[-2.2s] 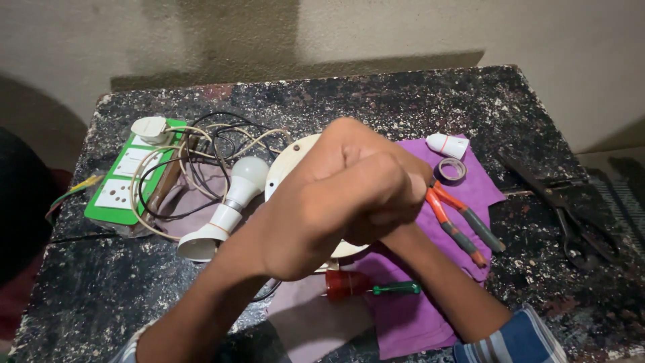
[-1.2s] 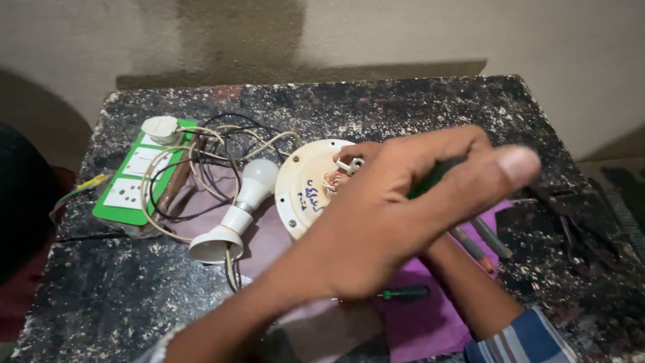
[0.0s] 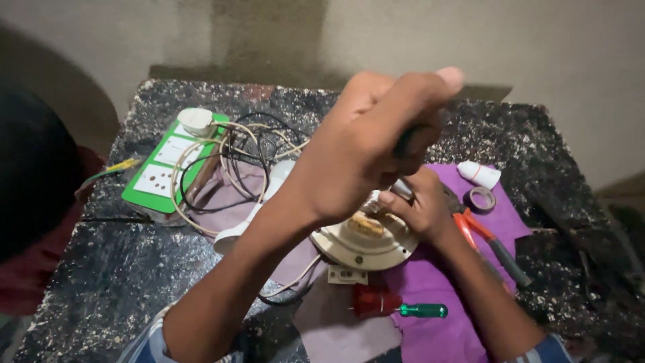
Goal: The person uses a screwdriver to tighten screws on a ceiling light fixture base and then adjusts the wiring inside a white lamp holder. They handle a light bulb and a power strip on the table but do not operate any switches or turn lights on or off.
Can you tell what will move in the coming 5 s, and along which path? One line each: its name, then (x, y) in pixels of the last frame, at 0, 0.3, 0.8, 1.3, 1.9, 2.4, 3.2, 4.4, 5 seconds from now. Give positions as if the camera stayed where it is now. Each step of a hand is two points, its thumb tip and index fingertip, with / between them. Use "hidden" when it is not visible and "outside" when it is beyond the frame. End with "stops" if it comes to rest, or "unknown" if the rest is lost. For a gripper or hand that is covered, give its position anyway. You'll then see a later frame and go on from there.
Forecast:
large green screwdriver with yellow shaft: (403, 144) (373, 169) (405, 141) (420, 109) hidden hidden (353, 107) (339, 133) hidden
round cream fixture base: (365, 222) (364, 218) (369, 217) (374, 219) (365, 220) (364, 218) (367, 207) (369, 204) (379, 217)
left hand: (440, 75)/(391, 153) (438, 90)/(400, 154) (460, 58)/(433, 108) (425, 46)/(422, 122) (480, 133)/(410, 183) (460, 149)/(377, 187) (365, 9)/(349, 134) outside/(335, 127) (450, 67)/(408, 152)
right hand: (383, 195)/(380, 172) (386, 195)/(384, 175) (386, 188)/(385, 165) (381, 193)/(384, 167) (385, 203)/(385, 170) (386, 198)/(384, 172) (358, 200)/(376, 166) (334, 296)/(346, 264) (391, 204)/(401, 194)

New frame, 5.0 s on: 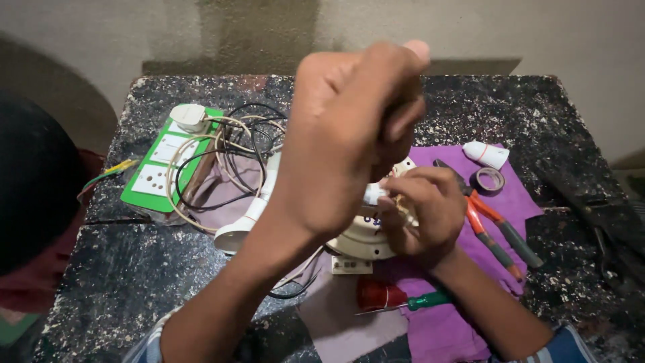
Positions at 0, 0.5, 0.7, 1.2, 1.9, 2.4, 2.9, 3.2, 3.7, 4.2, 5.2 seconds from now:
left hand: (409, 48)/(375, 142) (412, 59)/(381, 145) (405, 60)/(378, 145) (415, 69)/(393, 158) (425, 76)/(392, 167) (411, 65)/(383, 159) (394, 53)/(370, 145) (392, 48)/(368, 139) (383, 47)/(357, 138) (381, 51)/(358, 136) (409, 73)/(392, 140)
right hand: (379, 195)/(390, 185) (375, 193)/(386, 180) (373, 193)/(382, 184) (374, 199)/(382, 190) (372, 196)/(386, 201) (370, 193)/(378, 188) (369, 191)/(372, 184) (369, 190)/(370, 185) (367, 190)/(368, 183) (366, 191)/(367, 184) (366, 187)/(383, 164)

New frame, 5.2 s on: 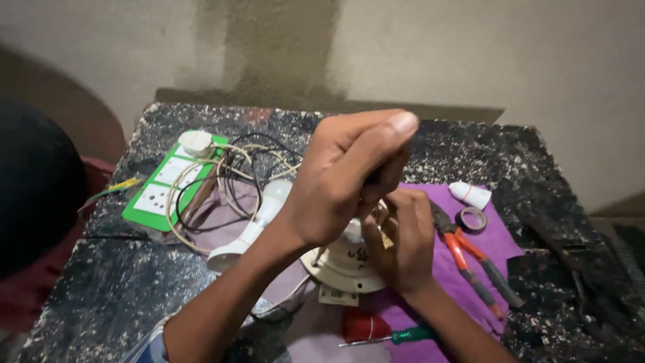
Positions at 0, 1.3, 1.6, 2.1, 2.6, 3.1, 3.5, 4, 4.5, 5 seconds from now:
large green screwdriver with yellow shaft: (348, 212) (365, 244) (300, 219) (317, 226) (335, 233) (355, 241) (350, 271) (382, 244) (420, 214) (405, 221)
round cream fixture base: (355, 244) (341, 222) (348, 246) (351, 257) (354, 232) (341, 216) (352, 228) (352, 219) stops
left hand: (406, 127)/(389, 179) (421, 291)/(368, 301) (358, 152)/(351, 205) (371, 164)/(351, 235) (384, 191)/(344, 249) (436, 262)/(377, 301) (378, 346)/(339, 330) (411, 346)/(414, 342) (390, 292)/(377, 283) (386, 290)/(368, 288)
right hand: (364, 216)/(381, 197) (373, 215)/(354, 192) (340, 235)/(355, 214) (330, 234)/(342, 200) (337, 231)/(342, 223) (358, 204)/(361, 192) (359, 239)/(387, 208) (372, 238)/(372, 230) (410, 202)/(410, 195) (418, 203)/(405, 194)

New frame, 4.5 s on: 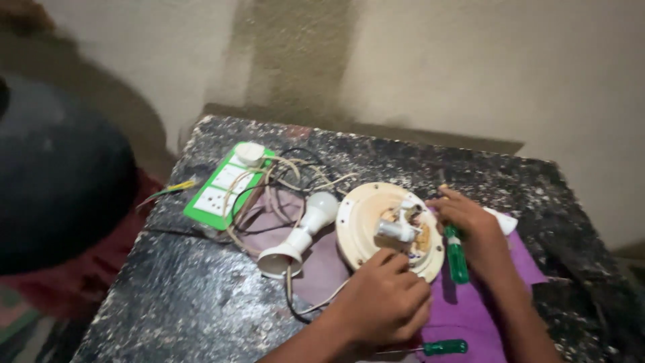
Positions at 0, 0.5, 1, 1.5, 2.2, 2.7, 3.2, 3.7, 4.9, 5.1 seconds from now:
large green screwdriver with yellow shaft: (453, 237) (439, 246) stops
white light bulb: (319, 211) (319, 211) (319, 211) (315, 219) (319, 214) (357, 255) (371, 283) (406, 271) (390, 278) (409, 270)
white wired lamp holder with flared base: (285, 256) (285, 256) (285, 256) hidden hidden hidden (305, 257) (337, 265) (315, 253) (310, 254)
left hand: (429, 307)/(415, 299) (425, 305)/(407, 303) (329, 221)/(313, 206) (303, 227)/(296, 190) (305, 242)/(300, 212) (336, 237)/(346, 214) (348, 255)/(362, 233) (328, 223)/(344, 248) (309, 214)/(316, 236) (304, 214)/(312, 233)
right hand: (441, 226)/(441, 218) (449, 227)/(436, 218) (440, 221)/(433, 213) (439, 224)/(433, 216) (451, 221)/(439, 214) (448, 229)/(453, 210) (362, 308)/(375, 255) (389, 293)/(420, 242) (378, 299)/(402, 250) (395, 297)/(428, 242)

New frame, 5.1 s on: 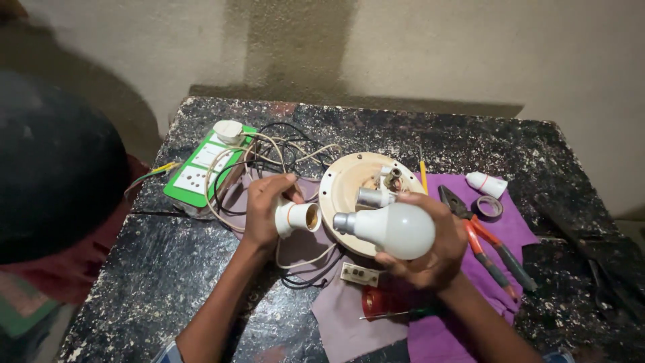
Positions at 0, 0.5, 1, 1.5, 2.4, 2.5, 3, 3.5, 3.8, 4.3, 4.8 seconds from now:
white light bulb: (395, 229) (506, 147) (461, 170) stops
white wired lamp holder with flared base: (296, 218) (299, 223) (306, 229) (295, 194) (289, 204) (289, 204) (290, 209) (314, 224) (315, 224) (328, 216) (284, 234)
small green screwdriver: (407, 313) (407, 313) (407, 313) (407, 313) (407, 313) (407, 313) (407, 313) (412, 341) (414, 345) (437, 334) (411, 327)
left hand: (289, 178)/(299, 197) (293, 175)/(300, 190) (318, 219)/(323, 221) (303, 193)/(313, 165) (278, 172)/(300, 168) (279, 175)/(299, 170) (283, 181)/(297, 172) (300, 195)/(316, 190) (301, 196)/(319, 190) (333, 221)/(334, 204) (387, 319)/(384, 309)
right hand: (379, 254)/(412, 198) (479, 159)/(525, 132) (447, 182)/(476, 160) (461, 162)/(474, 153) (428, 185)/(434, 178) (429, 184)/(435, 177) (436, 286)/(447, 274) (435, 358)/(437, 340) (437, 360)/(436, 341) (450, 355)/(452, 328) (424, 338)/(421, 319)

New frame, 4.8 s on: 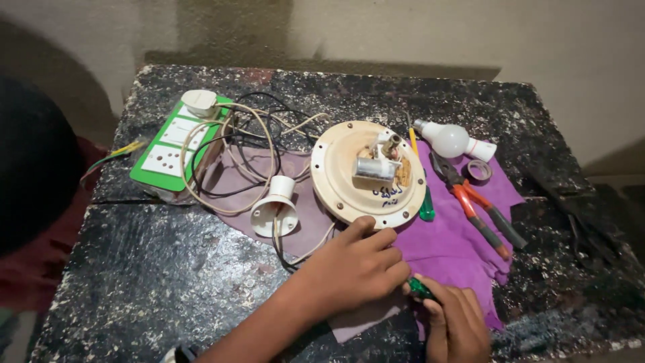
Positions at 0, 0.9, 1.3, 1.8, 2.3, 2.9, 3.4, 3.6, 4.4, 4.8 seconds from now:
small green screwdriver: (415, 286) (407, 274) (391, 269) (393, 271) (396, 271) (401, 272) (400, 273) (395, 275) (394, 293) (393, 311)
left hand: (393, 281)/(389, 272) (343, 195)/(354, 204) (377, 220)/(384, 227) (379, 228)/(385, 238) (387, 244)/(390, 247) (394, 243)/(414, 246) (393, 246)/(405, 252) (393, 247)/(404, 255) (411, 270)/(416, 271) (411, 270)/(414, 283)
right hand: (427, 295)/(422, 277) (413, 293)/(427, 274) (396, 297)/(407, 278) (402, 297)/(411, 279) (404, 295)/(413, 281) (405, 296)/(414, 278) (402, 295)/(411, 279) (397, 297)/(407, 279) (389, 299)/(392, 287) (395, 300)/(392, 295)

